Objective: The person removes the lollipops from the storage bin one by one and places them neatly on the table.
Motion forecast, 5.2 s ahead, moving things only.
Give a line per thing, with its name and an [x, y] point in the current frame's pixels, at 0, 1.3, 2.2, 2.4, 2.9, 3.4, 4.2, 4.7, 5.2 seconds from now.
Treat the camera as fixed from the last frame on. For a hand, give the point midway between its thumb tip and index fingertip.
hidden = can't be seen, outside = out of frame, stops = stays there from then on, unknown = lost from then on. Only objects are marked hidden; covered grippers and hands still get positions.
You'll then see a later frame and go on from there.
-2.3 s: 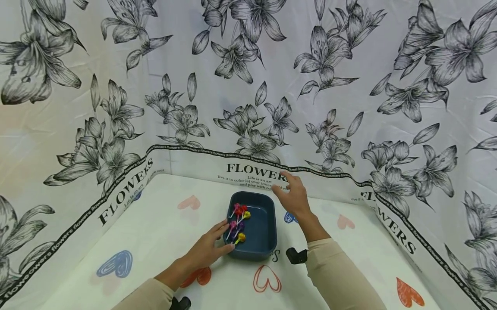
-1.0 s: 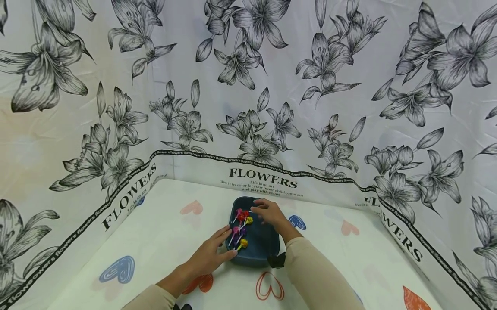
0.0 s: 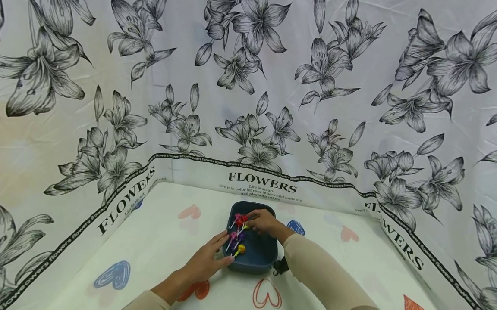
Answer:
yellow lollipop: [246, 226] [250, 216] [273, 194] [282, 195] [295, 198] [296, 211] [292, 226] stops
right hand: [240, 222] [244, 214] [267, 192] [276, 191] [289, 196] [291, 209] [287, 226] stops

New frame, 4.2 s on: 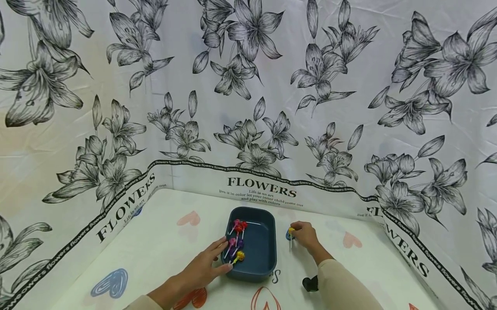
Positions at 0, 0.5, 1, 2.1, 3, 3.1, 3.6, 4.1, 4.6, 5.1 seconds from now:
right hand: [286, 231] [285, 234] [286, 232] [278, 202] [250, 195] [248, 196] [243, 202] [239, 209] [238, 215] [237, 221]

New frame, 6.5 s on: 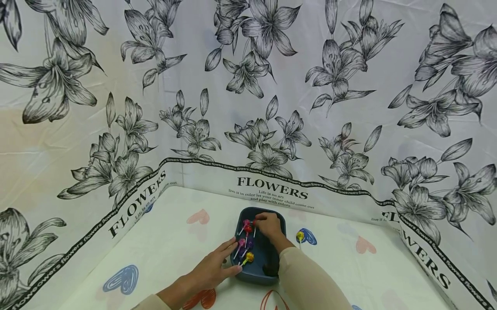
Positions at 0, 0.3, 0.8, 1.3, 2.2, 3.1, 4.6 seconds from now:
red lollipop: [256, 224] [255, 220] [263, 210] [276, 200] [309, 203] [315, 229] [315, 237]
right hand: [249, 220] [249, 217] [257, 206] [270, 196] [304, 200] [309, 226] [309, 236]

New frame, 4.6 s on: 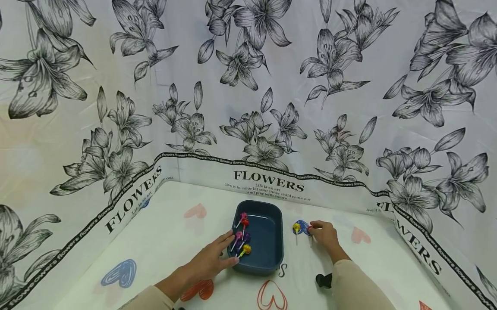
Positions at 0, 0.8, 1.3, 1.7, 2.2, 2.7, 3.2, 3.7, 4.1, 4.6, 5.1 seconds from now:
right hand: [305, 228] [305, 198] [284, 187] [264, 190] [253, 195] [250, 198] [244, 203] [240, 210] [239, 216] [237, 220] [237, 222]

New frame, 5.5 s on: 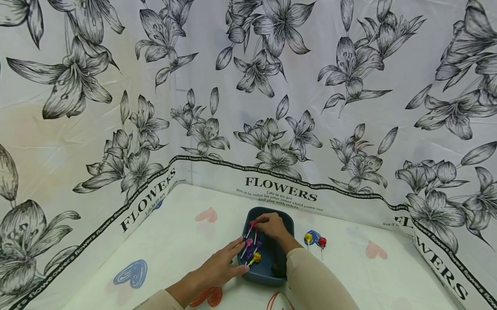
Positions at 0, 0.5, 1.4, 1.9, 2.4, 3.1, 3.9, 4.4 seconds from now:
red lollipop: [256, 226] [256, 220] [259, 208] [260, 207] [271, 204] [303, 198] [334, 208] [341, 216]
right hand: [250, 225] [251, 217] [254, 205] [255, 203] [266, 202] [301, 197] [331, 204] [338, 213]

